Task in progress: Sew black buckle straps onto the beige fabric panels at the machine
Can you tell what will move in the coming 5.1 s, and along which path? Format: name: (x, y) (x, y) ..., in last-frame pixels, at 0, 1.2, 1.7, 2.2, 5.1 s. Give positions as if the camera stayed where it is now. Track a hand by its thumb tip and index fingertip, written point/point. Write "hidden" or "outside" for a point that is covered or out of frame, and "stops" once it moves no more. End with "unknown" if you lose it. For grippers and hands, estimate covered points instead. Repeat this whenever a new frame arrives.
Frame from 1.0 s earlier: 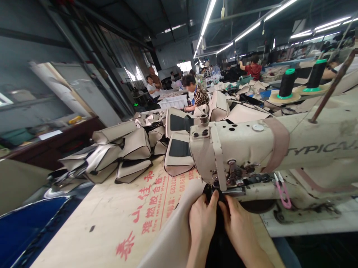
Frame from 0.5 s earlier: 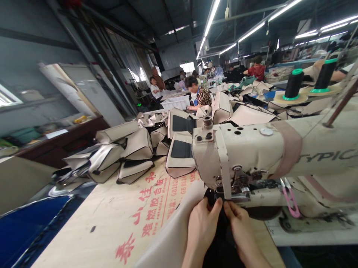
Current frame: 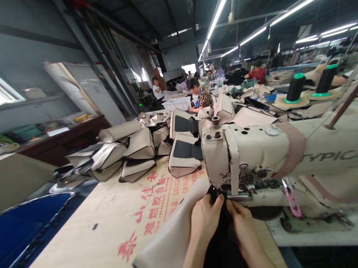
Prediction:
beige and black handbag: (193, 232) (194, 235) (199, 237) (198, 238) (192, 227)
right hand: (227, 202)/(221, 204) (227, 198)/(228, 214) unknown

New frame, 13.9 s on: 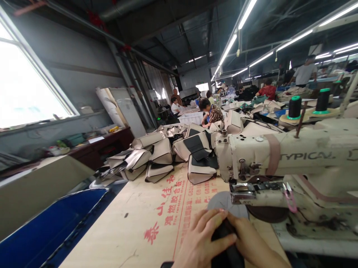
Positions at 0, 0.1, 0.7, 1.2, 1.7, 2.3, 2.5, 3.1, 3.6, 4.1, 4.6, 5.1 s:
beige and black handbag: (224, 247) (222, 246) (233, 230) (239, 234) (233, 223) (234, 221) (234, 222) (231, 229) (231, 235) (227, 234) (228, 222) (229, 220)
left hand: (214, 239)/(237, 233) (204, 243)/(218, 224) (232, 230)/(229, 210) (223, 225)/(236, 220) (234, 224)/(233, 222) (228, 220)/(238, 226) (227, 219)/(236, 225) (232, 212)/(229, 201) (231, 211)/(228, 202) (223, 217)/(231, 221) (229, 205)/(234, 202) (228, 200)/(233, 203)

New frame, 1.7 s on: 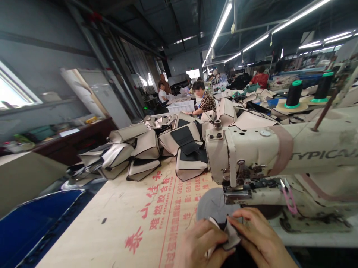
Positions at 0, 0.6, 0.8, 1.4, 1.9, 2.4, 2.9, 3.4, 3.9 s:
beige and black handbag: (228, 246) (230, 244) (230, 246) (227, 256) (226, 260) (220, 260) (221, 240) (223, 236) (215, 247)
left hand: (230, 249)/(229, 246) (222, 242)/(235, 250) (221, 242)/(232, 248) (227, 229)/(223, 215) (225, 226)/(221, 213) (215, 236)/(226, 240) (222, 218)/(228, 212) (221, 211)/(227, 213) (202, 223)/(223, 217)
right hand: (241, 240)/(230, 225) (244, 244)/(232, 236) (245, 245)/(231, 237) (240, 245)/(239, 251) (238, 240)/(229, 235) (238, 227)/(231, 225) (237, 215)/(231, 211) (236, 212)/(227, 207) (231, 212)/(226, 214)

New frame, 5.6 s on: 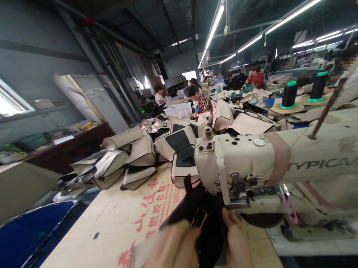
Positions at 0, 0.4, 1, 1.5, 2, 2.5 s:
beige and black handbag: (199, 227) (182, 241) (180, 239) (180, 242) (179, 240) (178, 239)
left hand: (207, 250)/(210, 228) (221, 202)/(214, 197) (215, 201)/(216, 202) stops
right hand: (222, 210)/(219, 212) (223, 212)/(219, 214) (224, 210)/(220, 210) (223, 210)/(223, 214) (223, 207)/(223, 219) (223, 207)/(226, 220)

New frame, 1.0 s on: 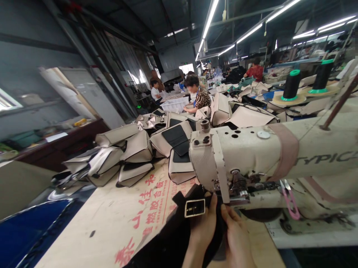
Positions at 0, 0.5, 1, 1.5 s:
right hand: (222, 207)/(218, 207) (222, 207)/(222, 211) (222, 204)/(221, 216) (221, 204)/(225, 217)

